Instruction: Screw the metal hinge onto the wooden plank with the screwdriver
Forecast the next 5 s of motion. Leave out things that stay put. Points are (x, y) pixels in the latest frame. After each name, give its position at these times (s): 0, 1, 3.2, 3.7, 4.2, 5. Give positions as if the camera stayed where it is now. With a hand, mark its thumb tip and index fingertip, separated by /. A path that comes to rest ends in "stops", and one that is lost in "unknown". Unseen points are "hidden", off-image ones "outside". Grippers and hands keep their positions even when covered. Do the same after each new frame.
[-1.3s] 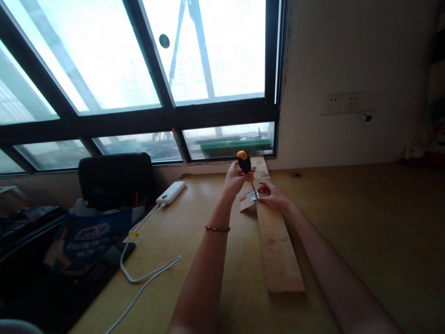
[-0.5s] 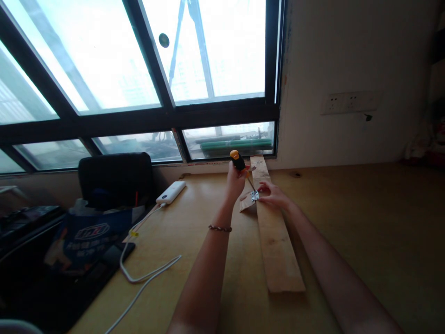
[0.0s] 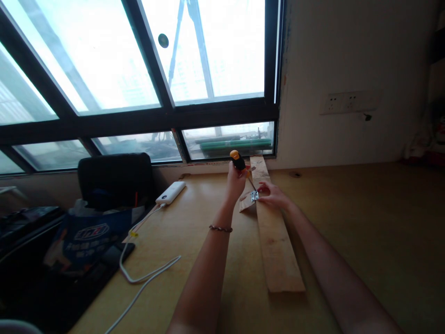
yellow and black screwdriver: (243, 169) (244, 172) (244, 231) (245, 231) (238, 217) (310, 205)
left hand: (248, 171)/(242, 164) (254, 171)/(246, 167) (239, 238)/(244, 217) (239, 237)/(244, 217) (250, 244)/(260, 237) (254, 241)/(262, 233)

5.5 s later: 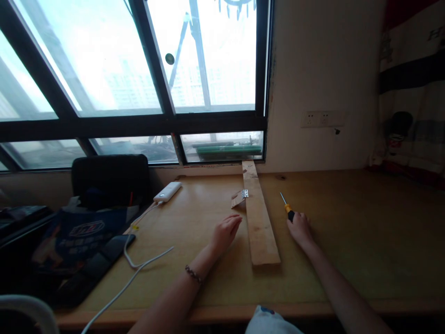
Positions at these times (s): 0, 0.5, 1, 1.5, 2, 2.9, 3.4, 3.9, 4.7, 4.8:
metal hinge with small wood block: (241, 198) (241, 198) (241, 196) (238, 191) (251, 190) (251, 190) (245, 190) (238, 193) (239, 198) (239, 197)
left hand: (240, 224)/(244, 220) (239, 222)/(242, 215) (236, 200)/(230, 199) (238, 199)/(225, 191) (248, 205)/(240, 191) (249, 206)/(246, 195) (245, 203)/(238, 191) (235, 200)/(233, 195) (238, 207)/(238, 205) (246, 210)/(246, 208)
right hand: (290, 219)/(292, 217) (288, 220)/(293, 215) (263, 203)/(259, 198) (266, 203)/(263, 202) (269, 202)/(269, 198) (263, 204)/(267, 193) (247, 198)/(247, 185) unknown

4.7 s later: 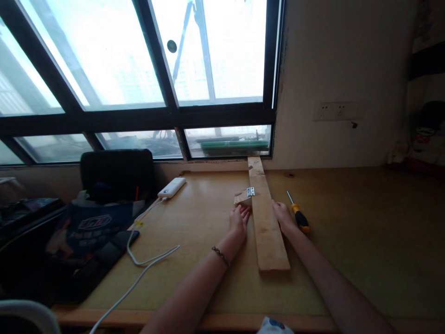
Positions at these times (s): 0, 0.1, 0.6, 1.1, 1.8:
long wooden plank: (264, 212) (265, 212) (268, 208) (328, 176) (339, 159)
metal hinge with small wood block: (245, 196) (245, 195) (246, 192) (300, 165) (318, 153)
left hand: (243, 206)/(243, 204) (252, 209)/(252, 208) (263, 218)/(261, 209) (331, 200)/(322, 188) (353, 193)/(343, 184)
right hand: (272, 199)/(267, 203) (271, 204)/(267, 209) (279, 218)/(276, 221) (341, 204)/(332, 208) (349, 184)/(342, 188)

